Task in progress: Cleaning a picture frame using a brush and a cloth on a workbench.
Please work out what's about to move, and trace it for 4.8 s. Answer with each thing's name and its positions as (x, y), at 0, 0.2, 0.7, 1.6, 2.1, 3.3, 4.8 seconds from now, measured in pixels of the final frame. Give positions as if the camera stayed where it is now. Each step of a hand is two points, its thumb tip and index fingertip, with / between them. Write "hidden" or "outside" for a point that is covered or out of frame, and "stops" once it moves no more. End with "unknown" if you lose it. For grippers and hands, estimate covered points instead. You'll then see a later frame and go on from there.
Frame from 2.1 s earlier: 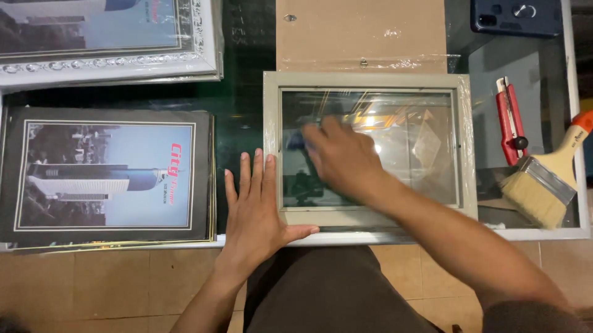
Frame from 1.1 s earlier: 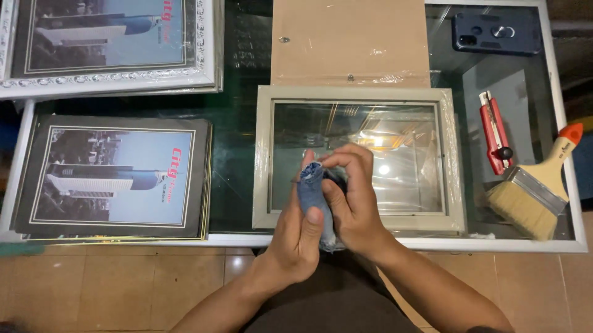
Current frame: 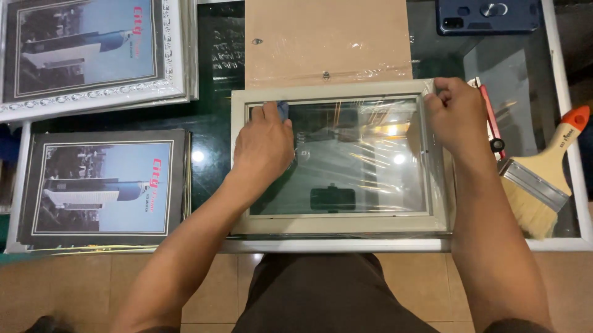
blue cleaning cloth: (281, 110) (306, 111) (382, 111) (418, 173) (385, 195) (266, 139) (376, 121)
left hand: (287, 124)/(274, 114) (315, 122)/(298, 114) (389, 125)/(371, 114) (394, 192)/(406, 185) (354, 199)/(380, 207) (262, 123)/(250, 128) (361, 129)/(357, 117)
right hand: (431, 96)/(432, 86) (428, 98)/(431, 82) (421, 106)/(429, 88) stops

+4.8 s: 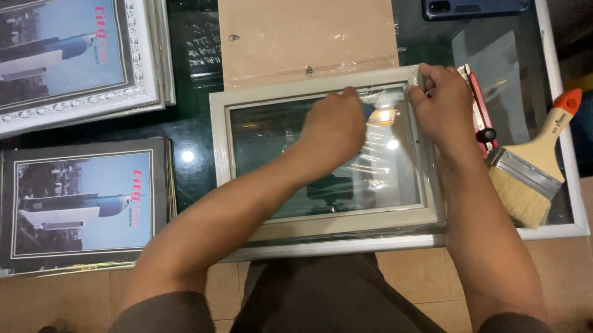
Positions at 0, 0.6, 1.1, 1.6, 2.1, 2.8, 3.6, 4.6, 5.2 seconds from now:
blue cleaning cloth: (366, 112) (306, 112) (353, 155) (405, 202) (264, 191) (336, 153) (371, 106) (236, 138) (394, 144)
left hand: (351, 120)/(346, 108) (289, 120)/(286, 100) (399, 111)/(407, 85) (396, 188)/(408, 198) (246, 191)/(267, 182) (261, 197)/(241, 162) (273, 247)/(216, 174) stops
right hand: (410, 90)/(420, 69) (414, 79)/(413, 60) (409, 81)/(413, 58) (413, 80)/(417, 56) (413, 80)/(418, 56) (339, 160)/(341, 170) (371, 119)/(386, 92) (259, 148)/(238, 133) (413, 151)/(391, 147)

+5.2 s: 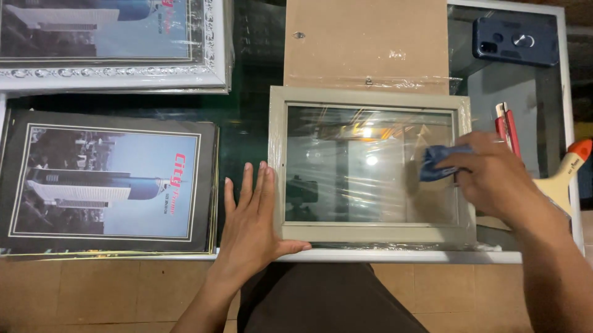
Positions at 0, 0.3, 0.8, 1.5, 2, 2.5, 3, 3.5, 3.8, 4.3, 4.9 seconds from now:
blue cleaning cloth: (439, 163) (315, 157) (440, 188) (430, 191) (414, 155) (311, 180) (298, 144) (362, 129) (296, 109) (311, 150) (446, 116)
right hand: (458, 172)/(436, 165) (326, 166)/(310, 163) (450, 196)/(433, 186) (445, 201)/(425, 192) (417, 152)/(418, 144) (313, 172)/(317, 183) (299, 160)/(303, 147) (362, 139)/(368, 140) (309, 130)/(296, 108) (330, 163)/(316, 141) (467, 129)/(451, 115)

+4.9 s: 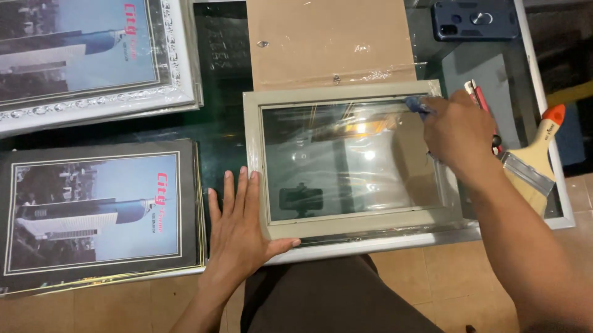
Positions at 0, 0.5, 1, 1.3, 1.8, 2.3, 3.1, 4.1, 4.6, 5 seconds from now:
blue cleaning cloth: (417, 105) (439, 202) (274, 212) (416, 161) (332, 169) (281, 166) (342, 139) (316, 138) (410, 108) (407, 203)
right hand: (438, 114)/(422, 102) (468, 204)/(437, 200) (287, 207)/(270, 209) (437, 160)/(414, 158) (363, 170)/(333, 168) (297, 165)/(275, 167) (360, 138)/(340, 134) (336, 137)/(320, 134) (427, 109)/(417, 96) (418, 210)/(407, 198)

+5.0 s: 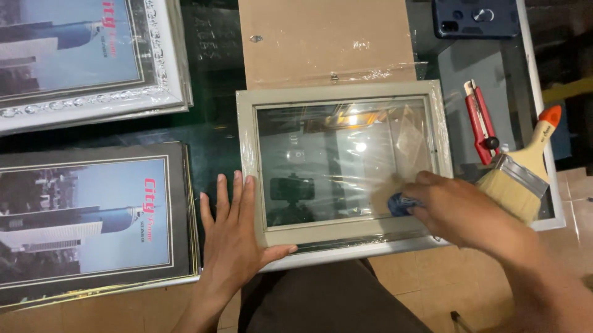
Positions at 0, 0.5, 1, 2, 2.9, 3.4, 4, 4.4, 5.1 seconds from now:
blue cleaning cloth: (402, 204) (354, 195) (323, 203) (289, 218) (269, 189) (352, 192) (252, 159) (395, 144) (398, 127)
right hand: (414, 212)/(402, 199) (375, 208)/(372, 207) (341, 215)/(329, 207) (307, 229)/(296, 222) (281, 203)/(280, 195) (383, 198)/(359, 209) (266, 171)/(269, 152) (403, 145)/(414, 140) (409, 125)/(416, 125)

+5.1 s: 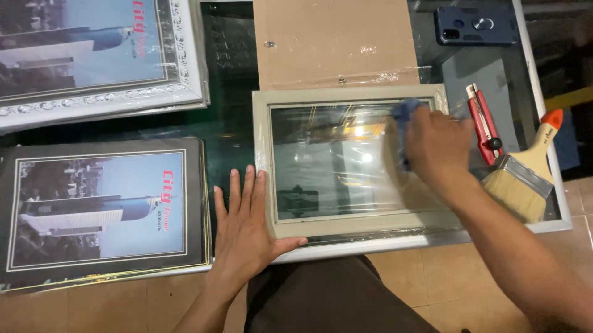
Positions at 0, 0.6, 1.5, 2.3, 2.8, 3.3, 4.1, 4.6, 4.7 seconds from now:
blue cleaning cloth: (404, 125) (380, 113) (402, 172) (393, 108) (411, 128) (403, 118) (427, 106) (440, 172) (447, 183)
beige picture frame with glass: (356, 159) (356, 159) (356, 159) (326, 159) (328, 162) (329, 159) (325, 160) (329, 154) (333, 155)
left hand: (306, 243)/(261, 174) (304, 241)/(259, 172) (399, 179)/(403, 166) (379, 119)/(382, 89) (411, 140)/(403, 126) (400, 137)/(398, 121) (416, 118)/(413, 109) (418, 187)/(432, 169) (425, 196)/(439, 178)
right hand: (414, 122)/(421, 122) (386, 113)/(393, 108) (399, 184)/(409, 137) (425, 109)/(430, 90) (426, 109)/(432, 90) (426, 109)/(431, 90) (433, 111)/(430, 90) (434, 101)/(434, 97) (434, 103)/(437, 99)

